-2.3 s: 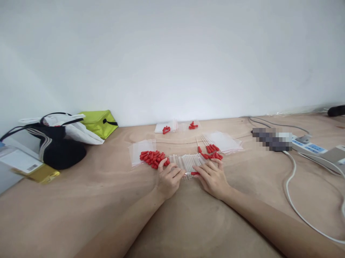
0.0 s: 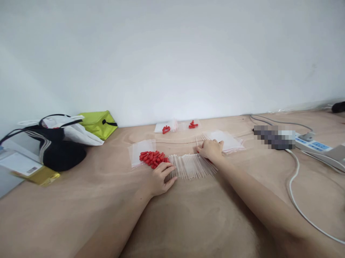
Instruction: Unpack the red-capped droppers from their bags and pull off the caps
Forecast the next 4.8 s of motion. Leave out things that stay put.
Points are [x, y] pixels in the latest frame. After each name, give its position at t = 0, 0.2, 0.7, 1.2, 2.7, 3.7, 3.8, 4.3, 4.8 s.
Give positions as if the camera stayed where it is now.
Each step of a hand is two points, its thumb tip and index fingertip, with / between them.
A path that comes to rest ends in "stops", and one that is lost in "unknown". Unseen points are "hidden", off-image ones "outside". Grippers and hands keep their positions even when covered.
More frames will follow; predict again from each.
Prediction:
red-capped glass dropper: [197, 146] [198, 146] [197, 169] [188, 176] hidden hidden hidden hidden hidden
red-capped glass dropper: hidden hidden hidden hidden hidden [205, 143] [204, 140] [186, 176] [186, 181]
left hand: [175, 177]/[178, 169] [175, 177]/[177, 168] [177, 173]/[173, 159] [184, 176]/[186, 176] [180, 173]/[179, 168] [176, 174]/[179, 170] [176, 173]/[178, 167] [183, 178]/[185, 174] [181, 179]/[183, 181]
right hand: [198, 147]/[204, 150] [198, 146]/[203, 148] [205, 170]/[204, 170] [197, 176]/[191, 174] [211, 158]/[211, 157] [209, 145]/[210, 149] [209, 145]/[209, 147] [197, 177]/[196, 180] [194, 181]/[193, 180]

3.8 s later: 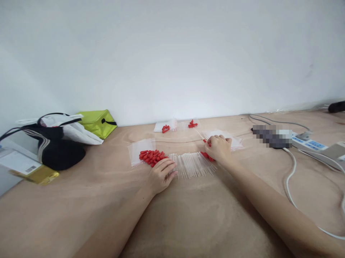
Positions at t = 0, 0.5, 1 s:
red-capped glass dropper: [203, 139] [186, 174] [186, 179]
left hand: [176, 172]/[178, 166] [182, 176]/[185, 173] [181, 178]/[183, 179]
right hand: [208, 144]/[208, 146] [197, 176]/[195, 178] [193, 179]/[192, 179]

